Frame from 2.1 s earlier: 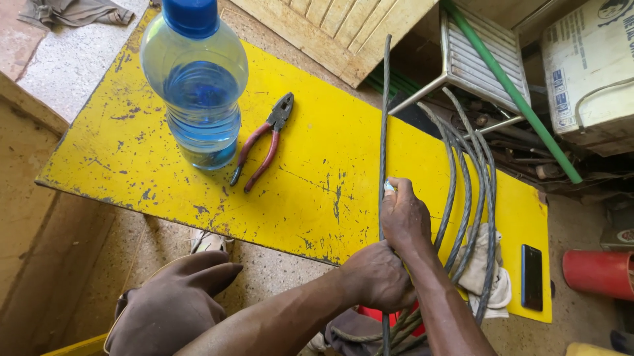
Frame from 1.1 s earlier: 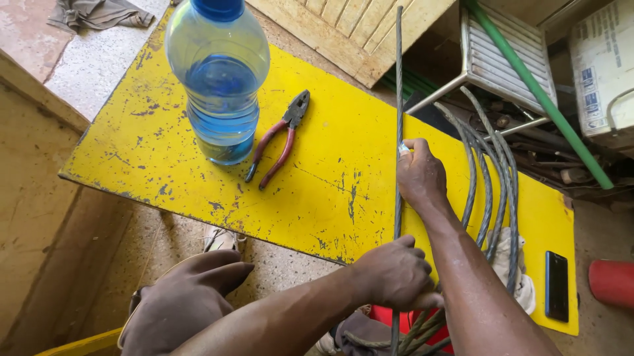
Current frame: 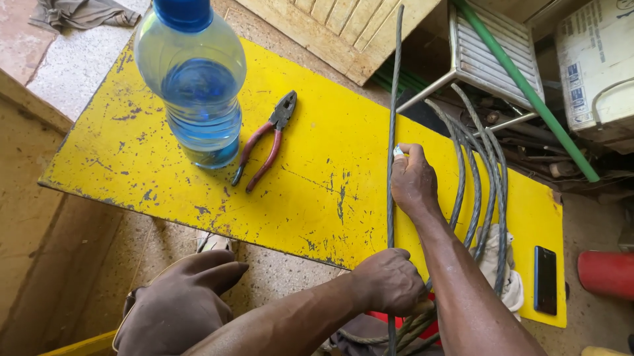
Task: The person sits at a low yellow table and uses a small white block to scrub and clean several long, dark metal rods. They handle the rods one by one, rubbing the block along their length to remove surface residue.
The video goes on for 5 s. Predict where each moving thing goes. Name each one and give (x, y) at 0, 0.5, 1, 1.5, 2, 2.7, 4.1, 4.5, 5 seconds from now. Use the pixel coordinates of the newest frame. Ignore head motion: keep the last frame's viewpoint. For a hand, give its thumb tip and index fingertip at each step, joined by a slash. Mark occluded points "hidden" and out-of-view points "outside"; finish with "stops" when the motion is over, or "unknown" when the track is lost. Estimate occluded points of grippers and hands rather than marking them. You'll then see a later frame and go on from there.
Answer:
small white block: (398, 152) (396, 165) (396, 184) (400, 171) (398, 129) (392, 143) (383, 174) (384, 193) (383, 196)
nearly straight dark metal rod: (390, 172) (389, 169) (390, 170) (392, 166) (390, 140) (385, 127) (374, 127) stops
left hand: (432, 305)/(395, 299) (433, 299)/(394, 299) (432, 295)/(403, 295) outside/(387, 353) (427, 316)/(386, 306) (426, 319)/(385, 307) (427, 308)/(387, 303) (423, 300)/(404, 301) (421, 299)/(401, 304)
right hand: (399, 153)/(399, 150) (395, 169)/(398, 161) (394, 189)/(398, 181) (398, 175)/(401, 169) (397, 128)/(399, 128) (394, 142)/(394, 142) (382, 180)/(385, 170) (383, 200)/(386, 187) (379, 202)/(384, 192)

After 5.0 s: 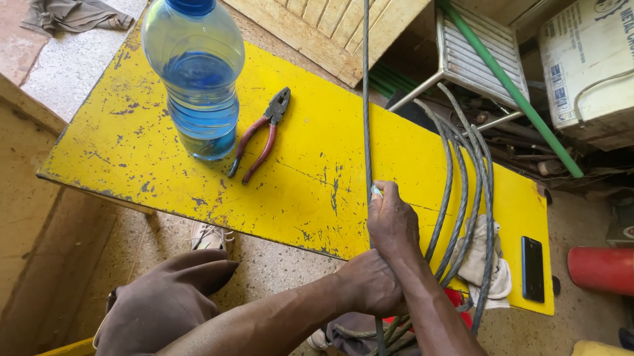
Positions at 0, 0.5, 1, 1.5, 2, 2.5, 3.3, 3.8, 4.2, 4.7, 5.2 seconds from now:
small white block: (375, 191) (377, 138) (377, 148) (376, 161) (380, 181) (381, 195) (380, 195) (378, 192) (382, 194) stops
left hand: (413, 289)/(394, 294) (413, 330)/(380, 318) (411, 321)/(386, 315) (419, 322)/(386, 313) (416, 319)/(383, 317) (419, 316)/(393, 314) (422, 296)/(402, 291) (402, 252)/(386, 253) (387, 159)/(385, 143) (390, 159)/(392, 135) (380, 157)/(386, 133)
right hand: (372, 197)/(376, 187) (375, 139)/(378, 136) (374, 152)/(379, 146) (370, 166)/(376, 158) (378, 188)/(381, 176) (379, 202)/(382, 190) (379, 200)/(381, 192) (384, 203)/(381, 188) (384, 197)/(381, 188) (393, 196)/(389, 186) (389, 200)/(384, 188)

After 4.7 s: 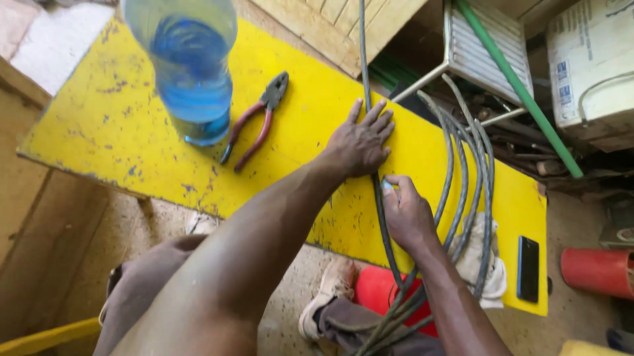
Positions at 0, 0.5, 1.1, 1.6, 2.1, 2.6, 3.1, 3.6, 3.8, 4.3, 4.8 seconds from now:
small white block: (387, 185) (383, 186) (383, 192) (383, 201) (383, 216) (386, 228) (386, 242) (388, 256) (388, 258) (392, 273) (393, 280)
left hand: (390, 150)/(393, 126) (380, 147)/(388, 124) (374, 148)/(387, 123) (372, 147)/(387, 123) (371, 147)/(387, 124) (372, 146)/(388, 124) (371, 147)/(386, 125) (381, 146)/(393, 121) stops
right hand: (391, 187)/(388, 177) (387, 192)/(383, 179) (388, 197)/(384, 184) (388, 208)/(384, 194) (388, 223)/(383, 208) (388, 238)/(383, 221) (389, 250)/(384, 233) (386, 264)/(386, 246) (387, 268)/(386, 250) (393, 282)/(390, 262) (393, 289)/(390, 267)

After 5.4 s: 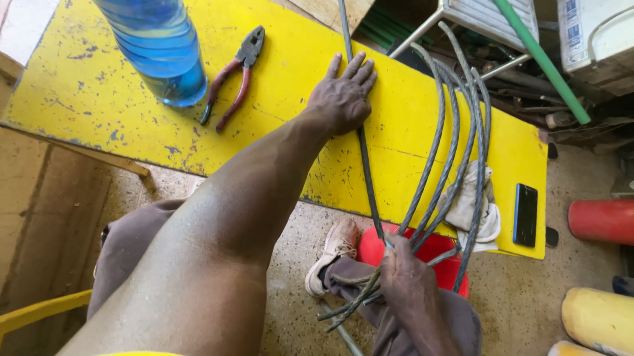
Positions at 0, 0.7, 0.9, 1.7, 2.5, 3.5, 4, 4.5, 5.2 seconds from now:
small white block: (388, 244) (416, 239) (418, 238) (418, 235) (420, 238) (417, 238) (418, 234) (428, 235) (362, 240)
nearly straight dark metal rod: (351, 62) (342, 53) (334, 55) (310, 148) (163, 49) (111, 82) (126, 61) stops
curved dark metal rod: (425, 178) (425, 178) (425, 178) (425, 178) (425, 178) (425, 178) (425, 178) (425, 178) (358, 156)
left hand: (366, 96)/(379, 70) (372, 101)/(374, 52) (367, 97)/(352, 54) (331, 178)/(337, 188) (168, 142)/(195, 197) (95, 198)/(90, 195) (203, 193)/(198, 164) (438, 185)/(427, 167) (371, 107)/(379, 105)
right hand: (388, 254)/(387, 234) (418, 248)/(424, 228) (418, 245)/(421, 224) (418, 241)/(416, 223) (421, 244)/(416, 229) (418, 242)/(413, 226) (418, 239)/(415, 221) (428, 238)/(429, 220) (365, 244)/(362, 227)

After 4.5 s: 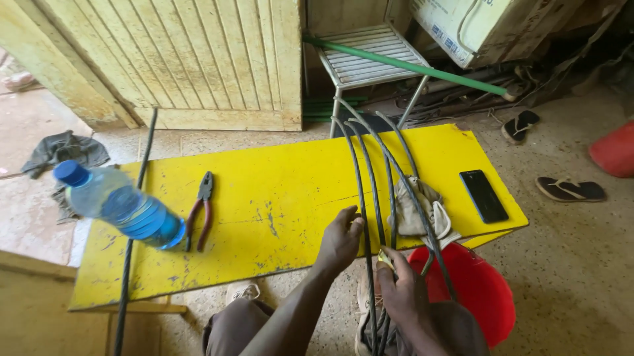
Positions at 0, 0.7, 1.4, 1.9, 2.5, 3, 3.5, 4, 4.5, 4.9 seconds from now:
small white block: (385, 258) (347, 287) (376, 298) (444, 306) (412, 285) (378, 263) (327, 177) (311, 180) stops
curved dark metal rod: (365, 222) (307, 226) (281, 222) (312, 237) (298, 246) (331, 287) (337, 296) (335, 305) (344, 305) (346, 304)
left hand: (361, 218)/(356, 207) (292, 190)/(301, 184) (264, 186)/(271, 187) (294, 205)/(300, 203) (281, 197)/(281, 190) (309, 229)/(323, 236) (313, 241)/(326, 261) (309, 262)/(328, 281) (313, 254)/(327, 276) (316, 253)/(328, 275)
right hand: (382, 261)/(384, 245) (347, 289)/(345, 276) (376, 299)/(374, 290) (451, 319)/(438, 290) unknown

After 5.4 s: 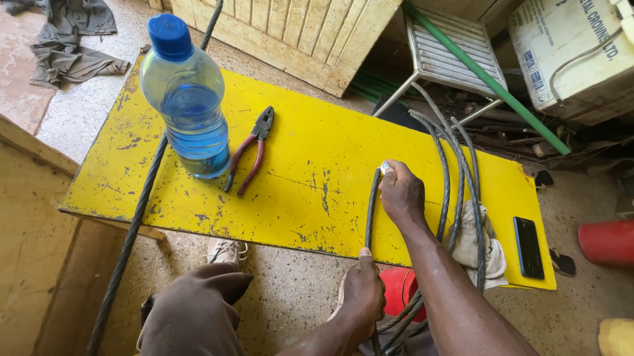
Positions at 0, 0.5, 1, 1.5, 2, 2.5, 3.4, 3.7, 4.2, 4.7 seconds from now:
left hand: (359, 248)/(370, 279) (362, 248)/(379, 277) (362, 247)/(377, 278) (363, 249)/(382, 279) stops

